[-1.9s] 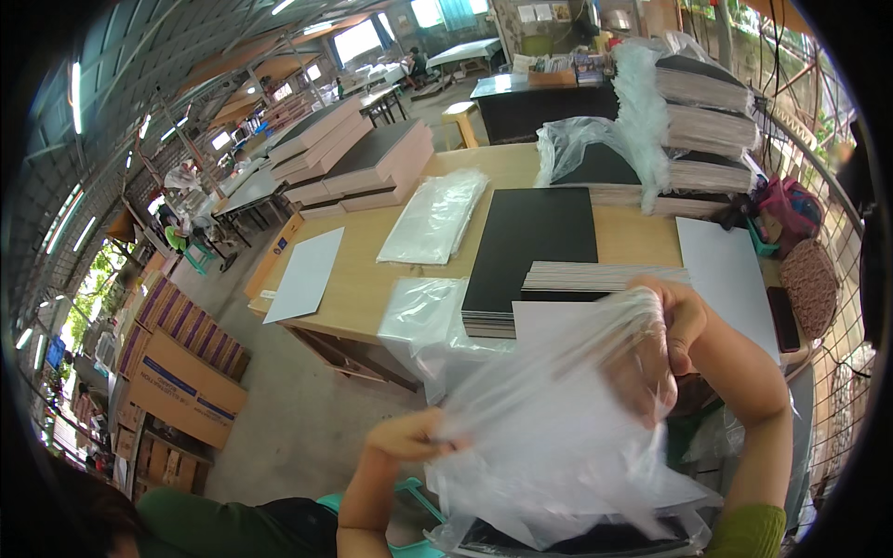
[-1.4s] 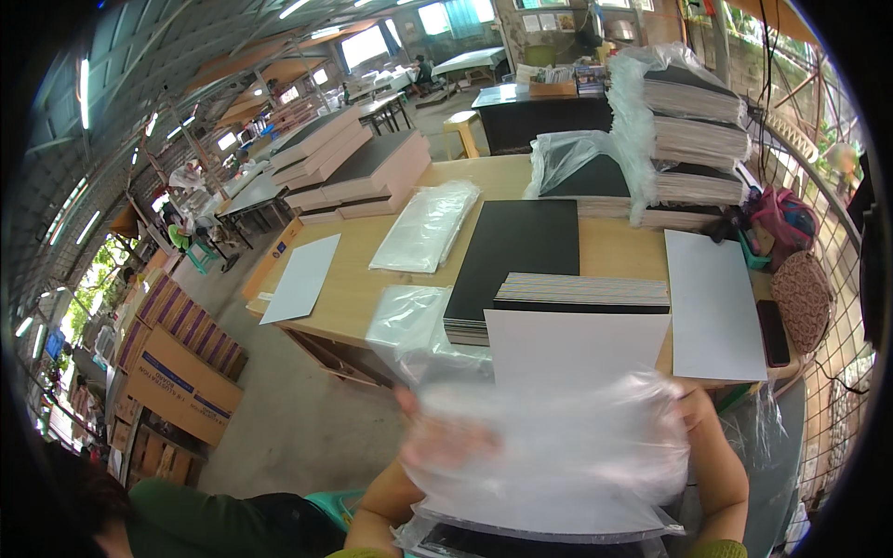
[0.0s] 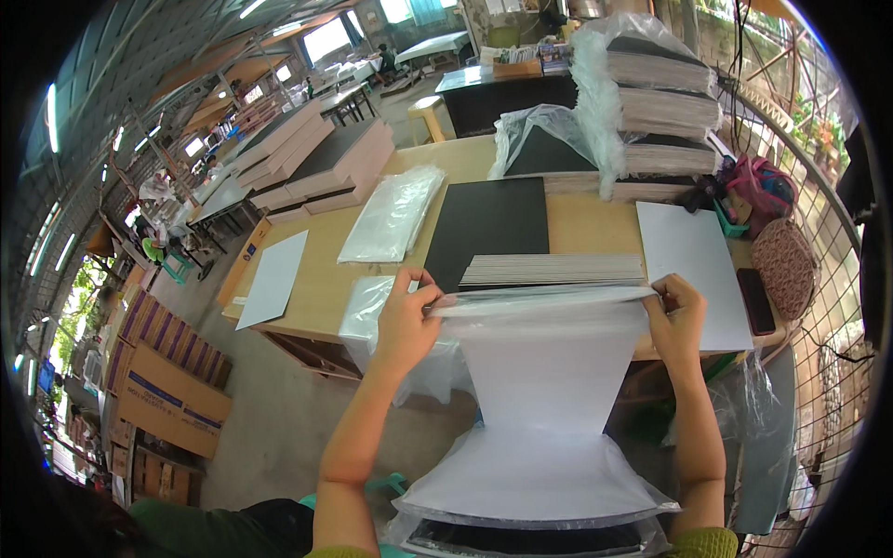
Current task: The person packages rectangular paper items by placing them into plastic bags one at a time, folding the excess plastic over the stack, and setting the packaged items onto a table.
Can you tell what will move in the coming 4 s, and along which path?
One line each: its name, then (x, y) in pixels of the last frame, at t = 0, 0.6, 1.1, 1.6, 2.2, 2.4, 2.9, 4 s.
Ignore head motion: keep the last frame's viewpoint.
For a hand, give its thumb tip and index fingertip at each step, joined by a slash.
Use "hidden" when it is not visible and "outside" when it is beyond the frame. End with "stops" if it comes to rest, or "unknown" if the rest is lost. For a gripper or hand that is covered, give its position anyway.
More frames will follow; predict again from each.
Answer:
clear plastic bag: (544, 310) (537, 417) (534, 514) (528, 514) (527, 511) (529, 513) stops
black and white board: (547, 363) (539, 423) (531, 514) (526, 514) (526, 509) (527, 512) (533, 513) (526, 490)
left hand: (439, 306)/(442, 302) (454, 393)/(458, 399) (469, 435)/(465, 444) (475, 424)/(470, 433) (469, 416)/(474, 423) (462, 420)/(462, 428) (477, 430)/(472, 433) (464, 419)/(461, 423)
right hand: (648, 295)/(651, 296) (637, 399)/(631, 403) (610, 463)/(611, 464) (603, 436)/(605, 438) (620, 424)/(618, 431) (603, 432)/(603, 438) (619, 430)/(622, 431) (614, 426)/(617, 420)

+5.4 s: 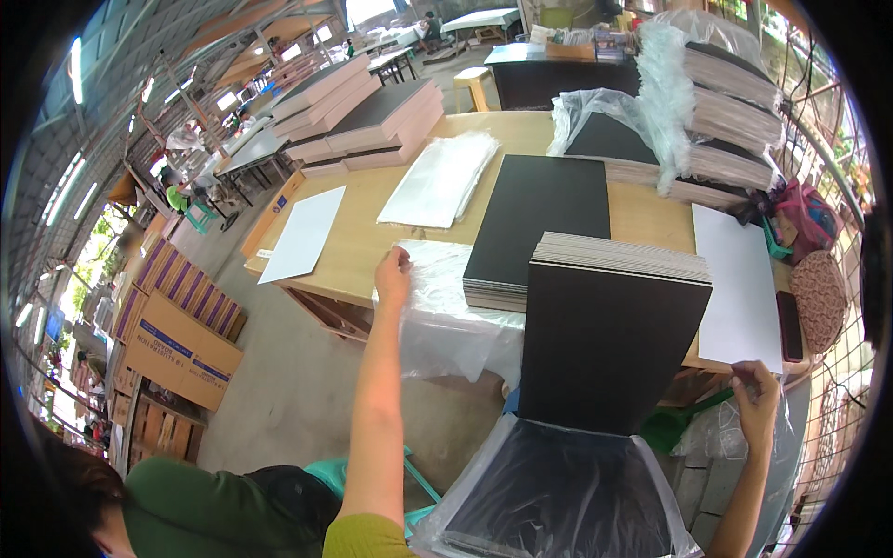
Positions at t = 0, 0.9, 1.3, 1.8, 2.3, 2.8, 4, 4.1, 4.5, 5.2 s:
clear plastic bag: (444, 304) (442, 300) (441, 298) (452, 296) (435, 312) (532, 392) (632, 331) (636, 327) (626, 358) (578, 451)
black and white board: (603, 346) (603, 346) (603, 346) (603, 346) (603, 346) (603, 346) (606, 379) (608, 376) (605, 397) (574, 450)
left hand: (410, 258)/(407, 253) (412, 242)/(407, 241) (407, 245)/(402, 237) (427, 232)/(428, 237) (396, 294)/(407, 295) (435, 418)/(468, 395) (526, 302)/(537, 261) (519, 307)/(538, 267) (506, 344)/(513, 346) (498, 408)/(501, 420)
right hand: (738, 384)/(738, 374) (531, 253)/(529, 251) (487, 224)/(485, 224) (448, 233)/(438, 225) (437, 290)/(414, 281) (603, 354)/(582, 374) (714, 337)/(711, 323) (717, 328)/(717, 302) (723, 352)/(724, 356) (657, 458)/(649, 456)

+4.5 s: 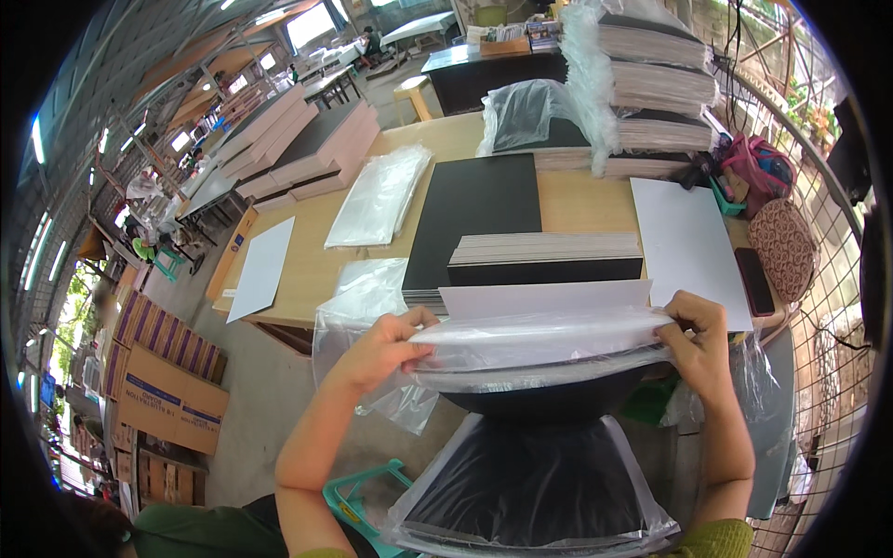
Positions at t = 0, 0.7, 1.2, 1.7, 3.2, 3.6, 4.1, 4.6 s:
clear plastic bag: (539, 349) (548, 464) (543, 497) (538, 493) (538, 497) (525, 509) (493, 484) (493, 484)
black and white board: (539, 388) (541, 449) (533, 488) (532, 486) (536, 496) (525, 507) (493, 484) (493, 484)
clear plastic bag: (366, 318) (366, 318) (366, 318) (366, 318) (366, 318) (366, 318) (366, 318) (380, 359)
left hand: (430, 350)/(440, 350) (456, 409)/(461, 421) (472, 416)/(473, 422) (467, 410)/(468, 411) (476, 424)/(487, 420) (471, 421)/(479, 415) (359, 412)/(353, 411) (356, 286)/(356, 290)
right hand: (662, 325)/(665, 328) (623, 438)/(616, 436) (607, 433)/(607, 432) (613, 414)/(616, 411) (609, 422)/(600, 423) (621, 402)/(613, 409) (662, 429)/(668, 426) (643, 355)/(643, 351)

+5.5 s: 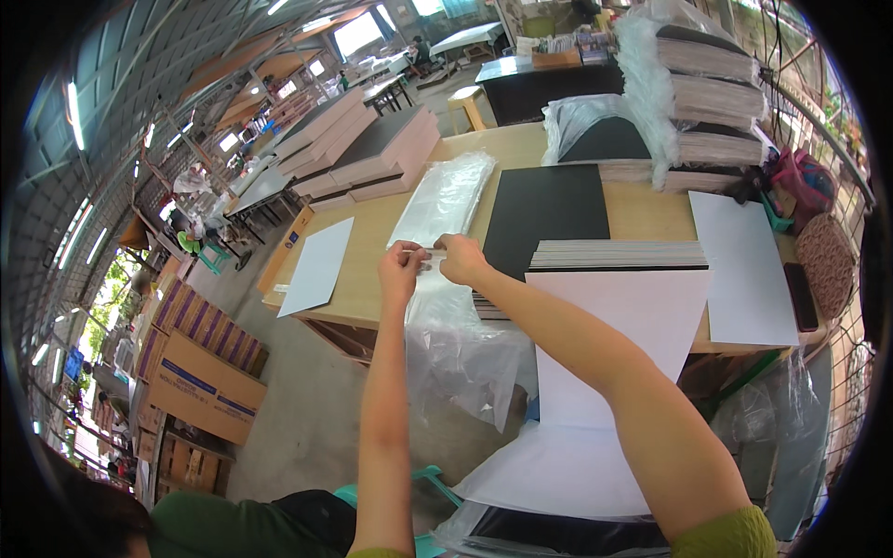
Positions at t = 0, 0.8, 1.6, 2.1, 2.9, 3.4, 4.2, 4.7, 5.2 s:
clear plastic bag: (460, 342) (461, 347) (492, 423) (570, 382) (608, 320) (603, 361) (566, 502) stops
black and white board: (621, 328) (621, 328) (621, 328) (621, 328) (611, 360) (602, 391) (568, 502) (565, 507) (560, 504)
left hand: (418, 255)/(415, 253) (421, 271)/(421, 269) (372, 430)/(402, 418) (436, 358)/(455, 366) (507, 310)/(514, 290) (509, 352)/(522, 355) (519, 424)/(516, 433) (524, 419)/(522, 419) (502, 407)/(502, 407)
right hand: (439, 265)/(433, 249) (437, 253)/(436, 250) (592, 318)/(577, 366) (736, 379)/(679, 386) (712, 305)/(708, 301) (698, 338)/(697, 347) (653, 442)/(654, 438) (651, 428)/(650, 425) (660, 428)/(663, 425)

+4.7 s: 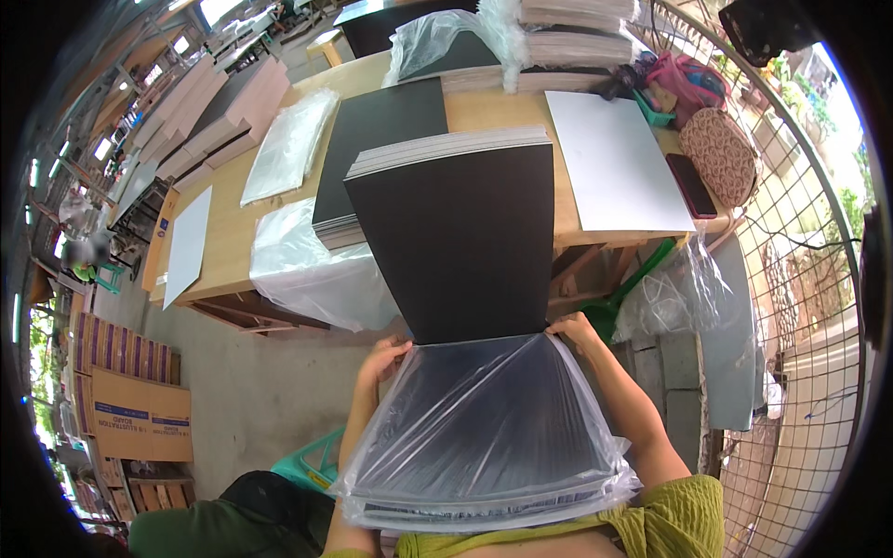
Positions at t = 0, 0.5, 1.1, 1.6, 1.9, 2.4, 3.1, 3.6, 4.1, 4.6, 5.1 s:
clear plastic bag: (481, 425) (478, 423) (489, 426) (492, 415) (491, 416) (489, 367) (507, 393) (491, 397) (534, 304) (637, 139) (598, 182)
black and white board: (481, 425) (478, 423) (489, 426) (492, 415) (491, 416) (489, 367) (507, 393) (491, 397) (534, 304) (637, 139) (598, 182)
stack of bagged boards: (486, 513) (486, 513) (486, 513) (486, 513) (490, 477) (457, 395) (504, 404) (490, 408) (535, 301) (641, 132) (601, 177)
left hand: (411, 341)/(412, 342) (386, 333)/(387, 333) (420, 362)/(433, 354) (377, 343)/(382, 338) (417, 381)/(424, 363) (387, 424)/(394, 388) (439, 368)/(449, 357) (431, 366)/(437, 357) (464, 380)/(465, 375) (592, 252)/(589, 244) (579, 257)/(575, 249)
right hand: (549, 330)/(549, 328) (561, 330)/(565, 327) (549, 343)/(541, 337) (587, 326)/(584, 326) (557, 352)/(552, 347) (570, 348)/(572, 307) (542, 345)/(539, 341) (539, 352)/(534, 342) (583, 354)/(587, 333) (690, 251)/(696, 228) (666, 237)/(670, 229)

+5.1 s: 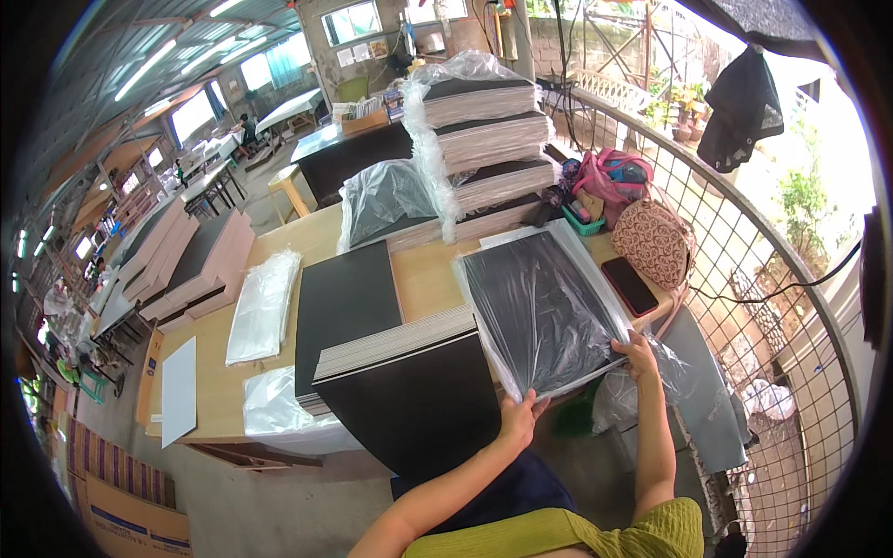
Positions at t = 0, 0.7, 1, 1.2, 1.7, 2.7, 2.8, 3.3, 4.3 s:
clear plastic bag: hidden hidden hidden hidden (292, 417) (286, 418) (277, 422) (281, 422) (274, 508)
left hand: (531, 390)/(527, 382) (528, 378)/(529, 381) (534, 375)/(530, 374) (534, 396)/(544, 398) (264, 418)/(263, 415) (250, 386)/(234, 375) (244, 398)/(222, 381) (243, 387)/(234, 370) (218, 505)/(243, 500)
right hand: (613, 341)/(617, 330) (631, 337)/(629, 339) (630, 338)/(627, 340) (632, 340)/(631, 338) (471, 459)/(452, 436) (269, 376)/(263, 364) (253, 374)/(250, 371) (258, 360)/(257, 356) (346, 511)/(342, 517)

